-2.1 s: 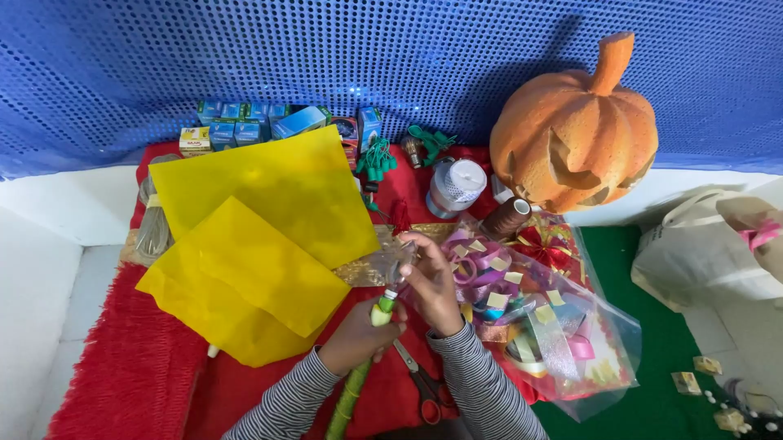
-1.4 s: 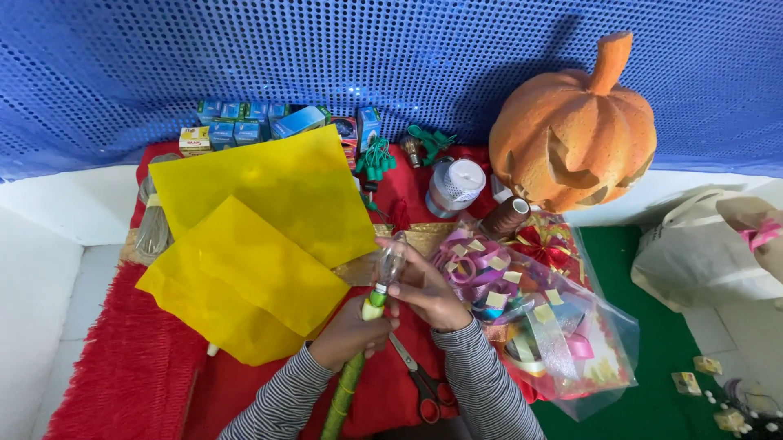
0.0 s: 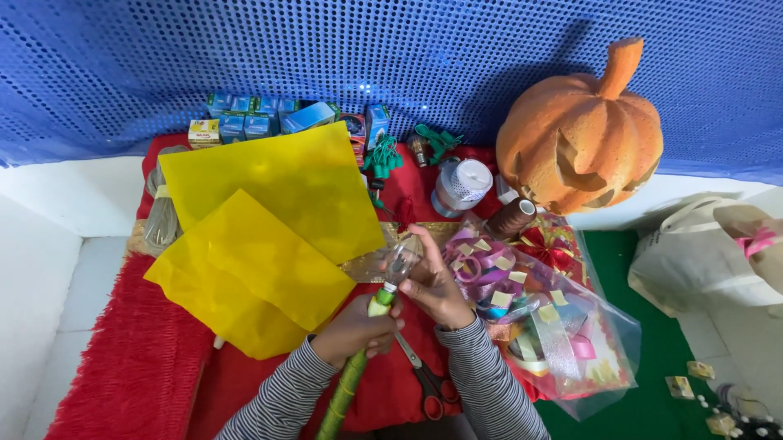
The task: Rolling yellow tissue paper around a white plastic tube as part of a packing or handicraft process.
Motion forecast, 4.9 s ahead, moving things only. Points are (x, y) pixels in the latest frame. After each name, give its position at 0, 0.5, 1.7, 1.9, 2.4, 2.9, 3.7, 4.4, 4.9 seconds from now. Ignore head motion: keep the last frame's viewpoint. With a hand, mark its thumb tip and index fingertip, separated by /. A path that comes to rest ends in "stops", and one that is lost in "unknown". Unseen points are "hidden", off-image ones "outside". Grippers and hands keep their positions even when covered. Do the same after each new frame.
green-wrapped candle stick with clear bulb: (362, 345) (365, 339) (330, 300) (331, 291) (375, 231) (410, 200) (421, 198) (437, 152) (447, 93)
small clear plastic wrapper: (367, 265) (367, 265) hidden hidden hidden hidden hidden (378, 282) (365, 280)
left hand: (406, 322)/(394, 318) (406, 320)/(394, 318) (331, 254)/(323, 255) (308, 256)/(318, 241) (322, 258)/(347, 234) (395, 291)/(383, 252) (402, 287)/(385, 260) (403, 287)/(378, 249) (390, 279)/(370, 245)
right hand: (399, 283)/(408, 226) (399, 284)/(408, 227) (364, 349)/(360, 328) (364, 343)/(361, 326) (374, 296)/(370, 282) (391, 263)/(397, 250) (388, 260)/(408, 242) (410, 208)/(433, 183) (425, 150)/(443, 125)

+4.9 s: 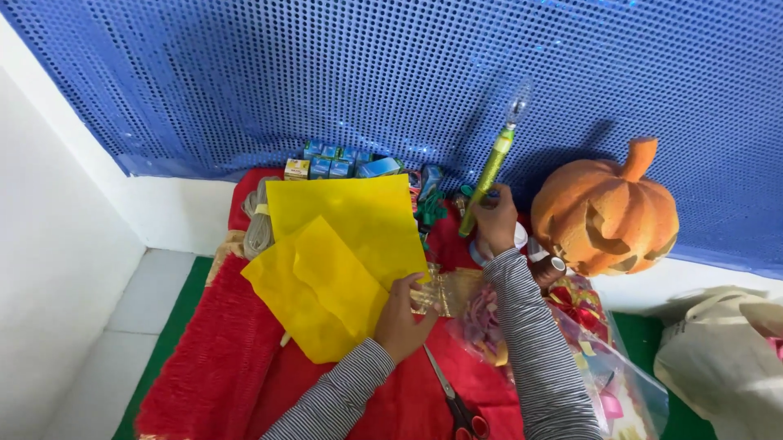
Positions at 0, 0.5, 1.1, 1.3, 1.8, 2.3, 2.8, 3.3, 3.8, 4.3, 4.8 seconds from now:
left hand: (436, 306)/(420, 274) (431, 302)/(419, 273) (427, 296)/(420, 274) (425, 292)/(420, 273) (421, 291)/(418, 274) (423, 292)/(418, 274) (425, 293)/(420, 275) (431, 294)/(427, 280) (436, 298)/(438, 295) (433, 299)/(432, 285) (440, 309)/(445, 293)
right hand: (471, 204)/(488, 187) (472, 204)/(486, 192) (464, 204)/(480, 194) (467, 205)/(483, 195) (474, 205)/(489, 196) (473, 206)/(490, 196) (476, 206)/(491, 196) (479, 210)/(495, 197) (476, 197)/(512, 180) (456, 237)/(473, 203) (428, 322)/(429, 287)

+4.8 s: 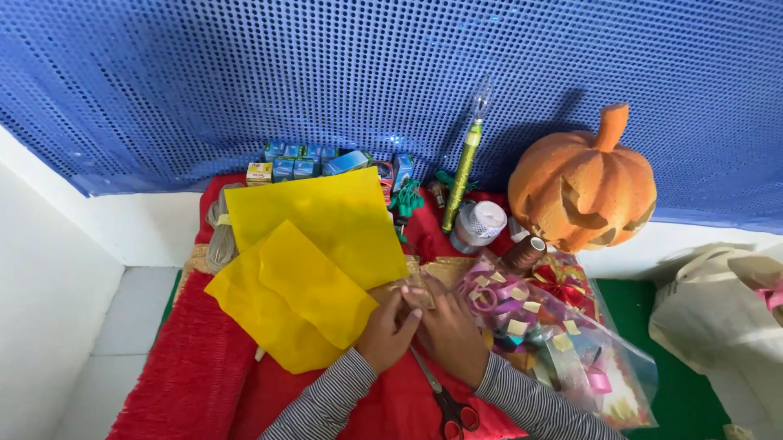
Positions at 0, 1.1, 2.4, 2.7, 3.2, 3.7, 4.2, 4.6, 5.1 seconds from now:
yellow tissue sheet with trimmed corners: (291, 296) (291, 296) (322, 262) (354, 306) (385, 326) (375, 326) (365, 357) (377, 336) (384, 329)
white plastic tube: hidden hidden (281, 339) (281, 326) (304, 328) (270, 369) (273, 419) (368, 382) (393, 390)
small clear plastic wrapper: (416, 296) (400, 293) hidden hidden hidden hidden hidden hidden hidden
left hand: (420, 308)/(424, 290) (401, 291)/(401, 294) (273, 341)/(257, 331) (280, 336)/(267, 337) (301, 348)/(282, 340) (236, 420)/(237, 425) (229, 424)/outside (304, 409)/(314, 427) (346, 405)/(353, 383)
right hand: (410, 321)/(407, 286) (393, 319)/(394, 293) (388, 294)/(402, 247) (413, 346)/(422, 295) (450, 371)/(458, 328) (429, 385)/(424, 350) (442, 385)/(421, 371) (442, 375)/(439, 344) (447, 373)/(452, 337)

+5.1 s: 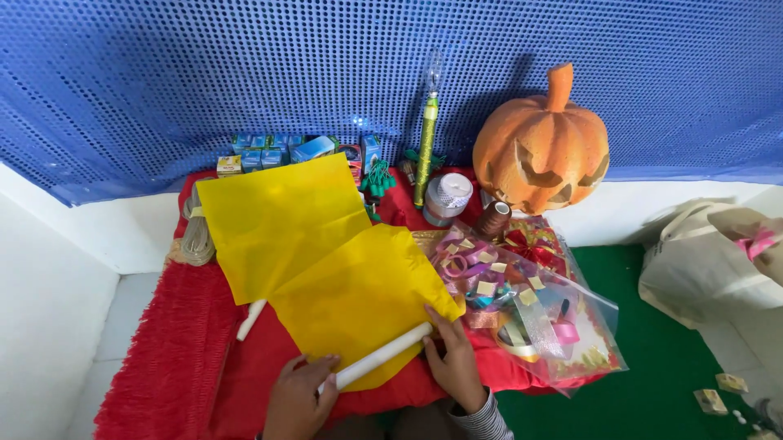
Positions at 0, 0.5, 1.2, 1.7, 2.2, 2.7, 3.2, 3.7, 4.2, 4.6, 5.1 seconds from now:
yellow tissue sheet with trimmed corners: (362, 303) (346, 317) (345, 321) (369, 320) (367, 355) (353, 304) (353, 302) (343, 298) stops
white plastic tube: (376, 359) (370, 363) (383, 345) (427, 302) (436, 299) (441, 294) (434, 296) (369, 340) (354, 355) (350, 355) (356, 357)
left hand: (331, 376)/(337, 357) (331, 372)/(336, 362) (357, 388)/(328, 331) (312, 376)/(330, 360) (313, 337)/(320, 329) (294, 263)/(311, 235) (331, 349)/(332, 326) (304, 402)/(313, 363) (314, 386)/(317, 361) (309, 373)/(320, 357) (307, 372)/(317, 357)
right hand: (425, 339)/(427, 304) (409, 350)/(407, 328) (434, 338)/(435, 321) (457, 329)/(463, 315) (462, 326)/(469, 314) (464, 326)/(470, 314) (460, 326)/(463, 315) (409, 348)/(409, 333) (386, 358)/(384, 343) (408, 341)/(406, 318) (431, 357)/(425, 327)

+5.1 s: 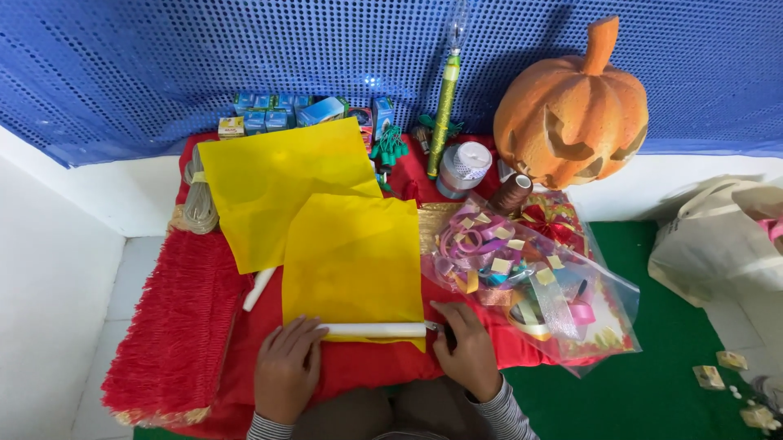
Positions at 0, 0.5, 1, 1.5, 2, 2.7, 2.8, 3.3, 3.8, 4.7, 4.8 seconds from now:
red and black scissors: (436, 328) (456, 323) (476, 319) stops
left hand: (315, 344)/(324, 329) (318, 344)/(323, 327) (323, 347)/(321, 328) (304, 350)/(304, 325) (303, 357)/(286, 320) (299, 359)/(289, 340) stops
right hand: (440, 332)/(435, 302) (461, 315)/(454, 293) (399, 350)/(407, 312) (406, 343)/(407, 318) (403, 345)/(407, 315) (404, 345)/(405, 314) (404, 345)/(405, 314) (406, 351)/(407, 317) (435, 345)/(426, 320) (428, 343)/(423, 321) (428, 341)/(422, 321)

